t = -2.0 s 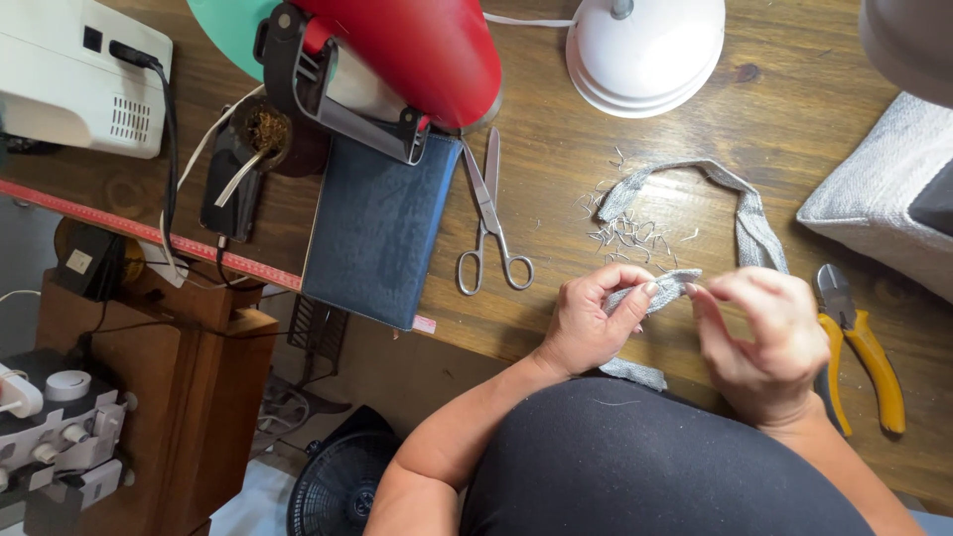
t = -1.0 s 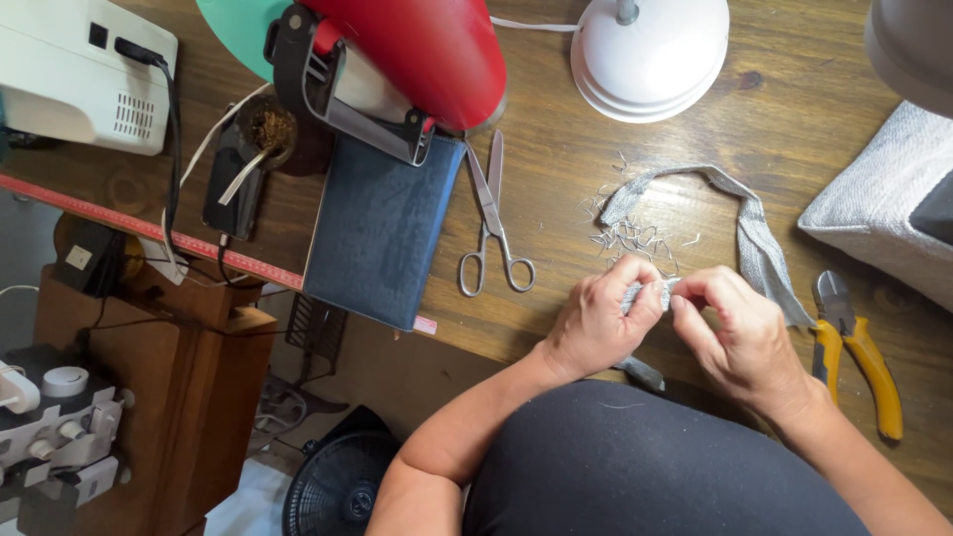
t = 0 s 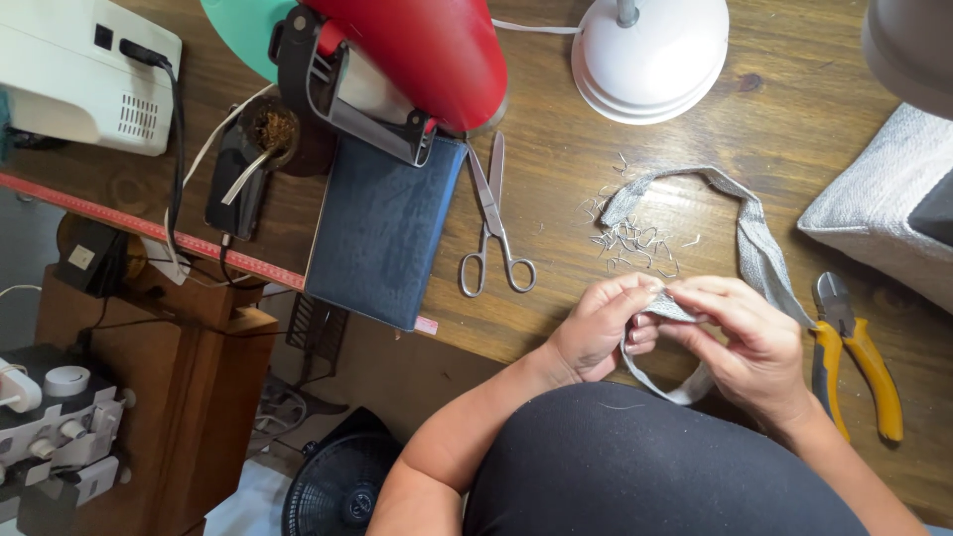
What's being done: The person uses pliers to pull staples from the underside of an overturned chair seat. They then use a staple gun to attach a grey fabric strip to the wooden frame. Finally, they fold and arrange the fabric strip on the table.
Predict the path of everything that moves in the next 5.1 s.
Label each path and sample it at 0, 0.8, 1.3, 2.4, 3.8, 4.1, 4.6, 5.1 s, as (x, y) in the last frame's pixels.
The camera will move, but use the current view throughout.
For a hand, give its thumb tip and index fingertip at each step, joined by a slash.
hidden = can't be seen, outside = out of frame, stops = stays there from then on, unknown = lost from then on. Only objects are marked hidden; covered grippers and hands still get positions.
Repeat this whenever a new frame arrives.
short grey fabric strip: (637, 339) (649, 324) (651, 350) (688, 313) (647, 105) (654, 129) (675, 135) (675, 135)
long grey fabric strip: (736, 188) (736, 188) (736, 188) (736, 188) (736, 188) (736, 188) (728, 227) (800, 317)
left hand: (658, 291)/(665, 299) (668, 314)/(664, 303) (668, 327)/(675, 319) (677, 330)/(677, 346) (540, 128)/(549, 121) (553, 152)/(530, 110) (657, 209)/(653, 156) (653, 205)/(631, 128)
right hand: (672, 328)/(677, 293) (675, 330)/(685, 315) (688, 339)/(694, 326) (751, 297)/(761, 298) (743, 175)/(727, 166) (719, 183)/(734, 155) (764, 230)/(761, 220) (811, 286)/(824, 290)

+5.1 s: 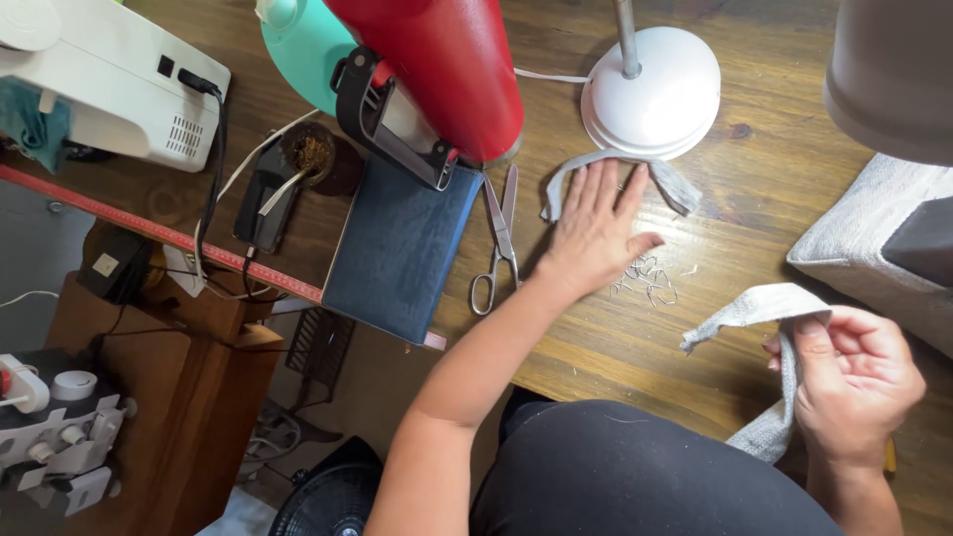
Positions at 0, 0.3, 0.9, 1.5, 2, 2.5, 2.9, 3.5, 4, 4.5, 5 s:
long grey fabric strip: (789, 310) (810, 318) (815, 321) (762, 312) (699, 303) (697, 299) (690, 313) (714, 311) (704, 346) (726, 370) (704, 349)
left hand: (658, 233)/(638, 164) (685, 269)/(693, 208) (579, 248)/(570, 204) (671, 304)/(671, 292) (678, 302)/(682, 296) (683, 307)/(692, 307) (682, 318)/(694, 314) (677, 326)/(686, 312) (662, 316)/(669, 315) (665, 309)/(665, 298) (642, 317)/(643, 313)
right hand: (806, 310)/(818, 315) (821, 325)/(837, 328) (813, 326)/(832, 327) (751, 308)/(756, 299) (690, 323)/(704, 284) (703, 307)/(712, 299) (710, 322)/(702, 321) (698, 325)/(706, 331) (691, 338)/(675, 316) (685, 328)/(697, 335) (711, 322)/(710, 328)

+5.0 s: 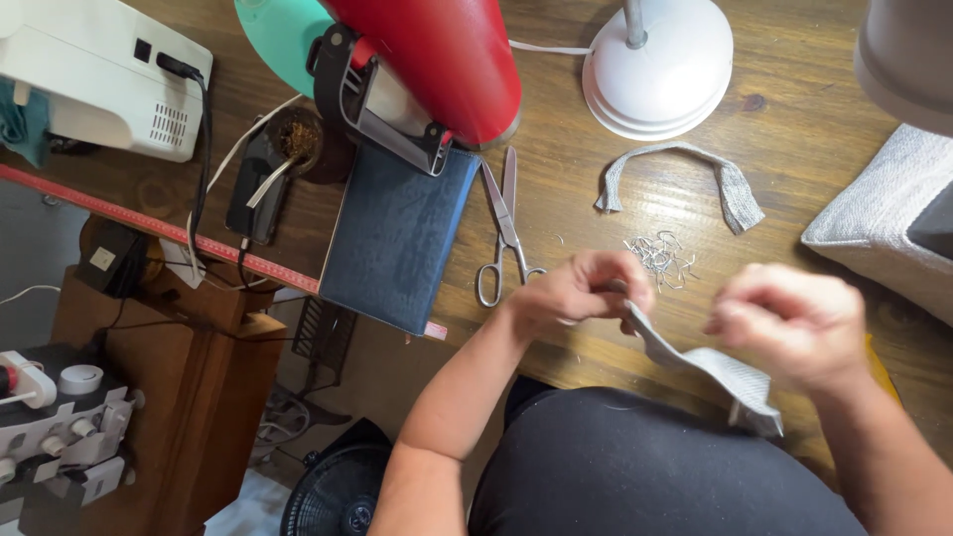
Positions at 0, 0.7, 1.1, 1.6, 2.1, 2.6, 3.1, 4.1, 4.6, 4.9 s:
long grey fabric strip: (703, 362) (691, 294) (723, 252) (736, 233) (765, 234) (679, 235) (695, 227) (762, 287) (749, 361) (720, 364)
left hand: (641, 307)/(642, 304) (611, 252)/(606, 233) (701, 368)/(672, 297) (687, 316)/(692, 294) (689, 306)/(711, 298) (645, 290)/(630, 297) (644, 291)/(649, 283) (680, 286)/(696, 283) (713, 310)/(726, 292) (736, 293)/(733, 292)
right hand: (714, 311)/(712, 318) (711, 342)/(697, 305) (708, 305)/(727, 300) (721, 300)/(758, 294) (721, 308)/(731, 297) (769, 328)/(777, 326) (725, 262)/(696, 282) (733, 320)/(777, 260) (744, 314)/(744, 302) (758, 304)/(769, 287)

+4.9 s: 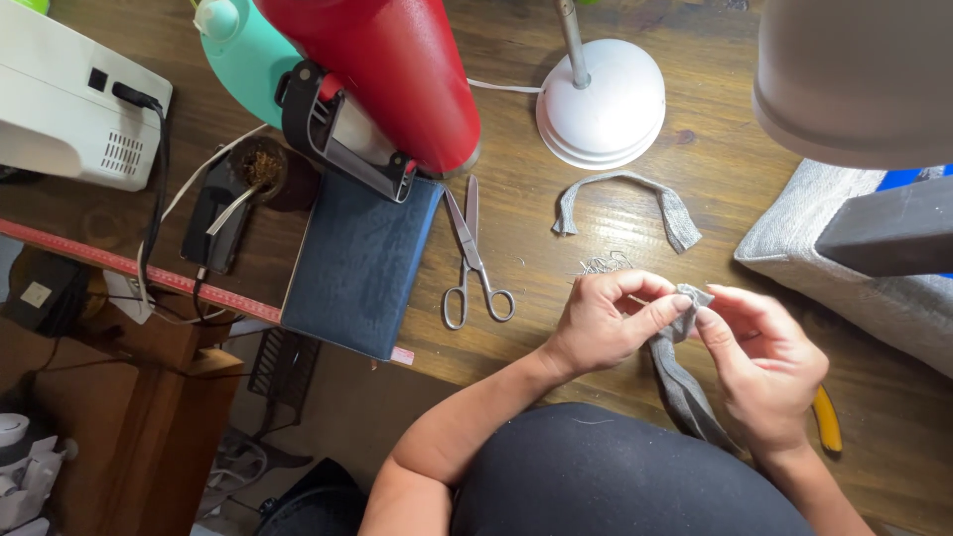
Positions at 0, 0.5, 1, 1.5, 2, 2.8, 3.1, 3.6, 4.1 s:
long grey fabric strip: (673, 372) (678, 377) (675, 378) (666, 392) (647, 409) (622, 382) (632, 338) (621, 324) (598, 278)
left hand: (683, 305)/(680, 304) (687, 305)/(683, 312) (688, 314)/(689, 311) (679, 325)/(664, 323) (677, 333)/(657, 352) (583, 288)/(582, 304) (578, 284)/(569, 285) (503, 254)/(496, 264) (457, 254)/(457, 236)
right hand: (702, 315)/(711, 299) (704, 317)/(717, 309) (695, 319)/(694, 312) (696, 336)/(695, 330) (680, 350)/(701, 368) (641, 297)/(670, 317) (628, 306)/(611, 303) (667, 358)/(678, 385) (718, 281)/(710, 280)

